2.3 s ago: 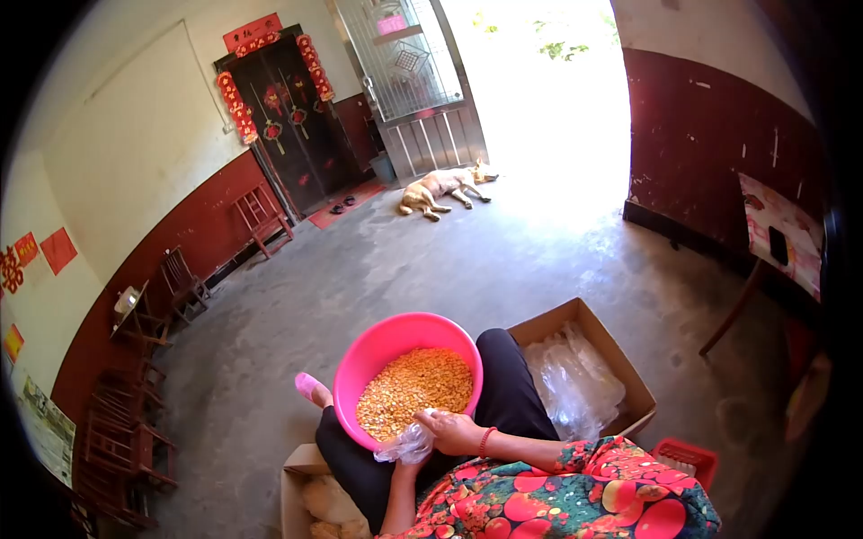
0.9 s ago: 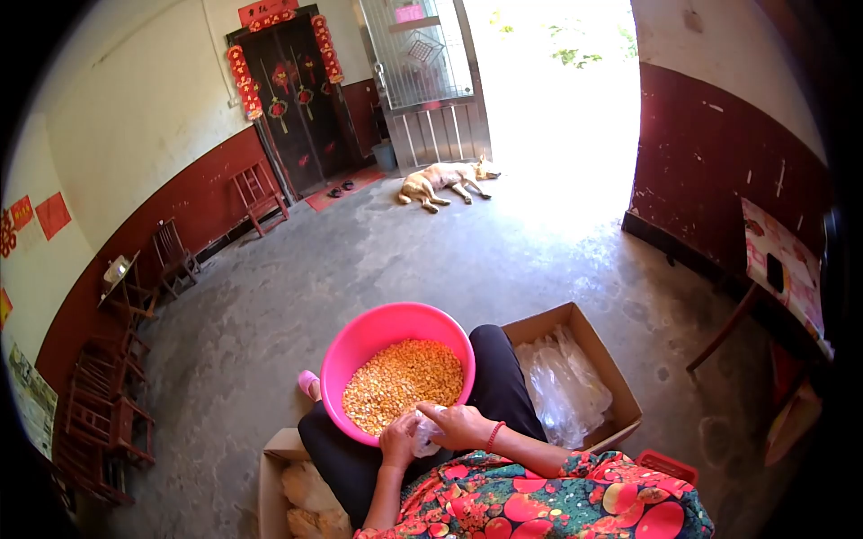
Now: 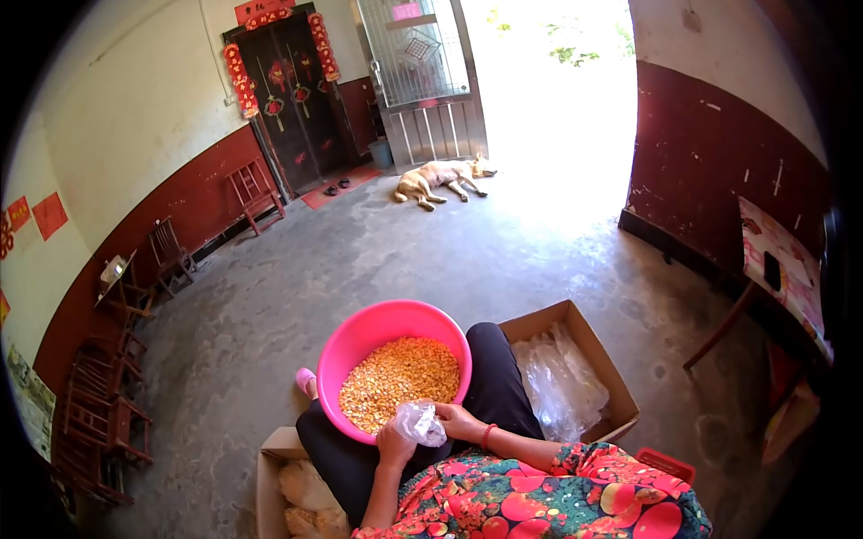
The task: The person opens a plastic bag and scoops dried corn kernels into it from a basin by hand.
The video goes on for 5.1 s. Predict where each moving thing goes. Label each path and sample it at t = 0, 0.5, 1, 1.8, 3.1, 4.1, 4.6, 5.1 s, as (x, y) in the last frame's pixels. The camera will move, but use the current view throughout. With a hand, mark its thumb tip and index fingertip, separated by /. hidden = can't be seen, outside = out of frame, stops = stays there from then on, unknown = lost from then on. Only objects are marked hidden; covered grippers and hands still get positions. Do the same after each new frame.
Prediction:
clear plastic bag filled with corn: (419, 423) (439, 420) (433, 405) (423, 433) (411, 443) (414, 451) (421, 443) (305, 441)
left hand: (422, 424)/(411, 420) (419, 423)/(414, 418) (410, 419)/(405, 420) (415, 423)/(413, 408) (398, 413)/(416, 410) (412, 427)/(409, 414) (401, 416)/(401, 408) (278, 422)/(276, 415)
right hand: (429, 419)/(418, 405) (436, 424)/(428, 422) (431, 421)/(426, 414) (427, 420)/(419, 416) (430, 422)/(422, 414) (428, 424)/(423, 423) (439, 416)/(429, 408) (441, 406)/(433, 404)

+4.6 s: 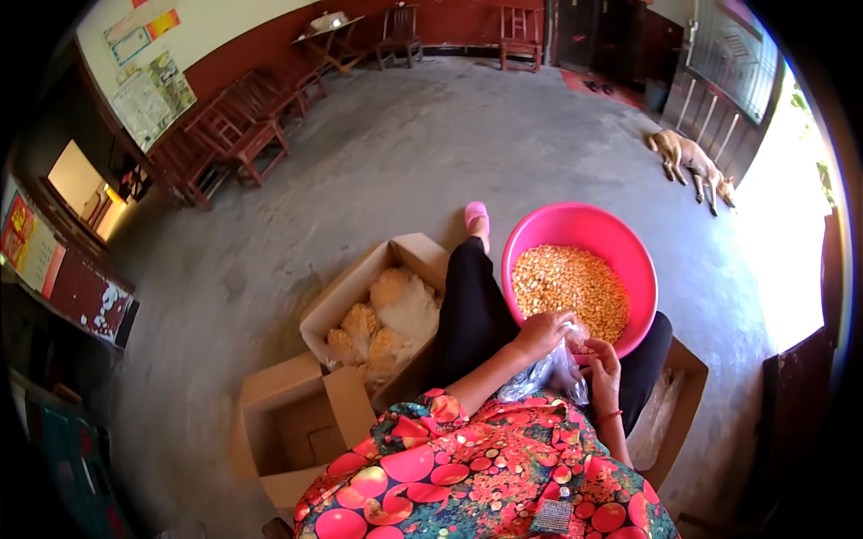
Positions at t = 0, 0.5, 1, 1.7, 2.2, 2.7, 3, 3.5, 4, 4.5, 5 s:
clear plastic bag filled with corn: (556, 364) (492, 280) (366, 334) (375, 356) hidden hidden hidden hidden hidden hidden hidden
left hand: (567, 327)/(571, 320) (483, 241)/(487, 232) (357, 304)/(358, 298) (407, 351)/(409, 348) (403, 363)/(408, 365) (422, 324)/(426, 323) (435, 288)/(438, 287) (448, 266)/(452, 264) (449, 289)/(453, 287) (459, 297)/(462, 296) (469, 301)/(472, 299)

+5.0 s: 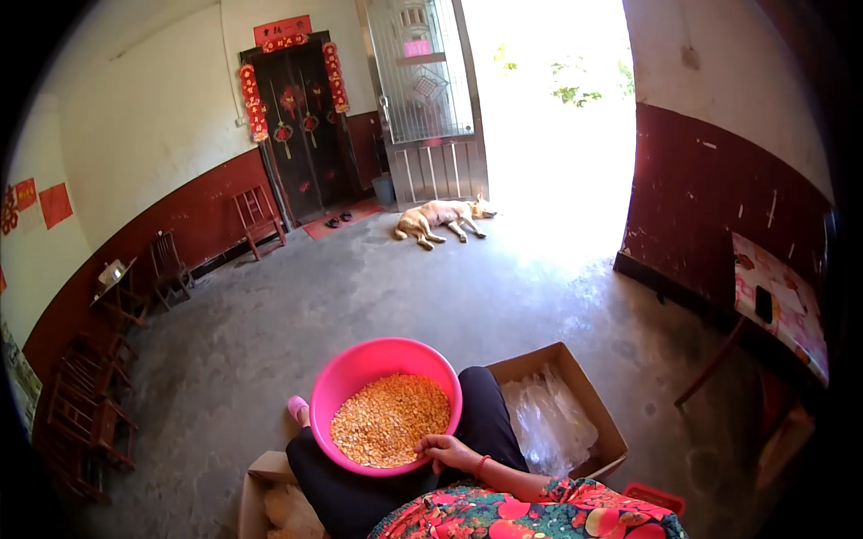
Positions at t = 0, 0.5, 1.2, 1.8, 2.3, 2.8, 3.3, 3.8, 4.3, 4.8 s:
left hand: (324, 479)/(326, 477) (327, 477)/(328, 475) (331, 480)/(333, 477) (333, 482)/(335, 479) (335, 487)/(336, 484) (336, 498)/(337, 494) (336, 510)/(337, 507) (317, 524)/(318, 522) (330, 425)/(333, 417) (405, 451)/(407, 449)
right hand: (427, 450)/(418, 451) (427, 451)/(418, 451) (428, 450)/(418, 451) (426, 451)/(418, 451) (427, 451)/(419, 452) (428, 451)/(419, 451) (428, 451)/(419, 450) (480, 406)/(474, 406) (541, 480)/(546, 472) (528, 477)/(531, 469)

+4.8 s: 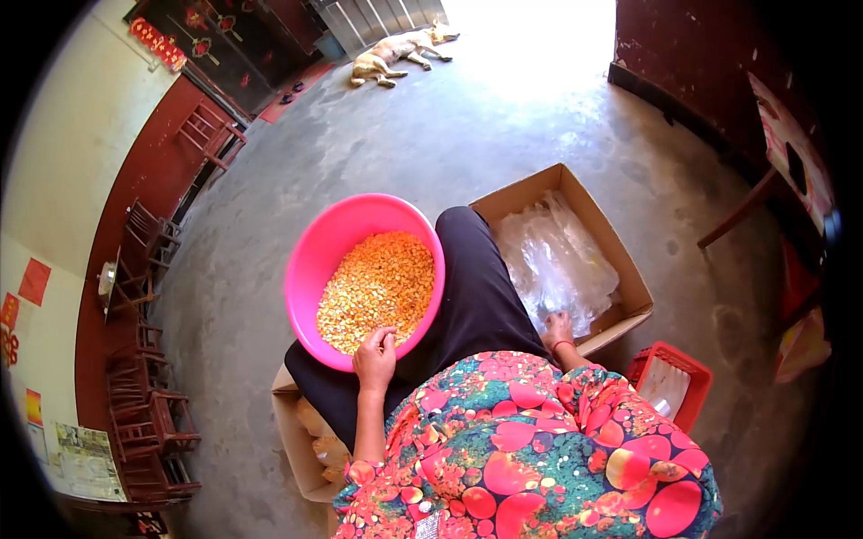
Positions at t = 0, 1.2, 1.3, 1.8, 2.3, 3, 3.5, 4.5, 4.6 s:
clear plastic bag: (550, 290) (554, 289) (553, 292) (541, 252) (349, 200) (358, 313) (347, 294) (333, 309) (331, 317)
pink basin of corn kernels: (364, 282) (356, 284) (354, 287) (352, 291) stops
left hand: (389, 336)/(393, 332) (387, 337)/(390, 335) (386, 338)/(389, 336) (384, 339)/(388, 337) (379, 339)/(371, 320) (334, 329)/(320, 317) (349, 330)/(343, 315) (323, 348)/(322, 334) (321, 348)/(315, 336)
right hand: (545, 332)/(547, 321) (551, 334)/(557, 328) (551, 339)/(554, 337) (563, 262)/(556, 259) (395, 201)/(382, 200) (404, 281)/(382, 268) (377, 280)/(348, 270) (384, 299)/(378, 296) (386, 297)/(381, 300)

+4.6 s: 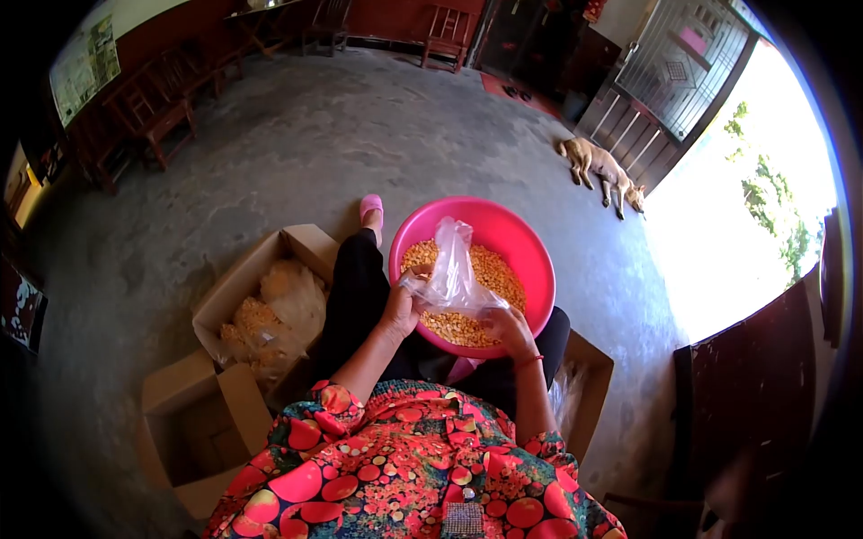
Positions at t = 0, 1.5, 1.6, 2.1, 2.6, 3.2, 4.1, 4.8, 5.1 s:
clear plastic bag: (452, 274) (468, 286) (470, 286) (471, 283) (471, 288) (492, 268) (494, 261) (484, 267) (482, 273)
left hand: (425, 282)/(430, 268) (434, 279)/(443, 274) (436, 278)/(445, 268) (445, 277)/(441, 254) (431, 265)/(439, 264) (467, 276)/(465, 280) (491, 210)/(488, 219) (456, 280)/(453, 265) (448, 273)/(451, 280)
right hand: (495, 310)/(484, 305) (523, 301)/(507, 297) (525, 301)/(509, 297) (521, 297)/(505, 293) (528, 296)/(513, 288) (538, 244)/(534, 240) (434, 304)/(428, 300) (450, 311)/(447, 299) (465, 321)/(461, 320)

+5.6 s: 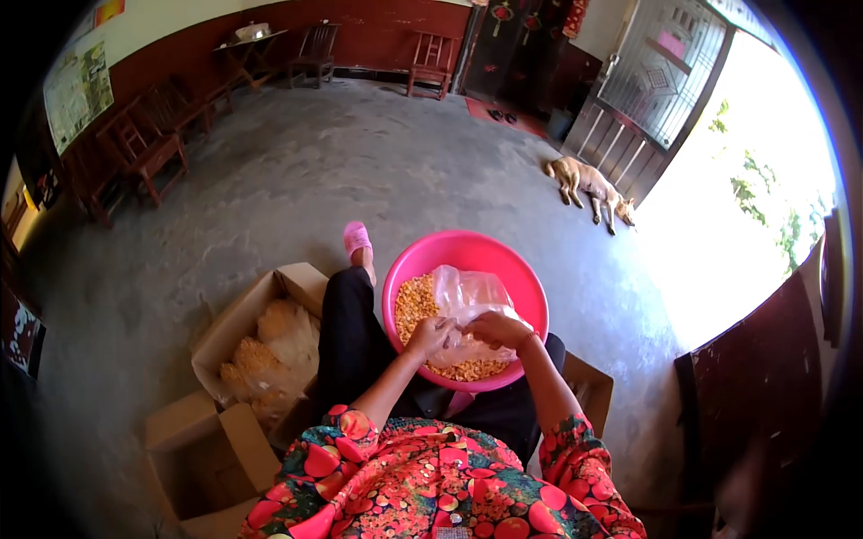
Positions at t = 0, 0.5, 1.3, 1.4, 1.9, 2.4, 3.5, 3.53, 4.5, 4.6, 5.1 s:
left hand: (453, 319)/(457, 326) (426, 306)/(427, 295) (448, 324)/(441, 290) (449, 325)/(441, 289) (449, 325)/(438, 290) (438, 328)/(445, 305) (447, 321)/(443, 302) (447, 320)/(443, 302) (451, 326)/(443, 302) (448, 327)/(441, 301) (444, 327)/(438, 301)
right hand: (474, 330)/(469, 334) (478, 338)/(470, 334) (460, 360)/(457, 354) (459, 350)/(460, 341) (453, 355)/(453, 346) (470, 347)/(469, 358) (530, 295)/(525, 289) (529, 299)/(525, 294) (502, 326)/(498, 329) (503, 327)/(497, 333) (496, 287)/(485, 288)

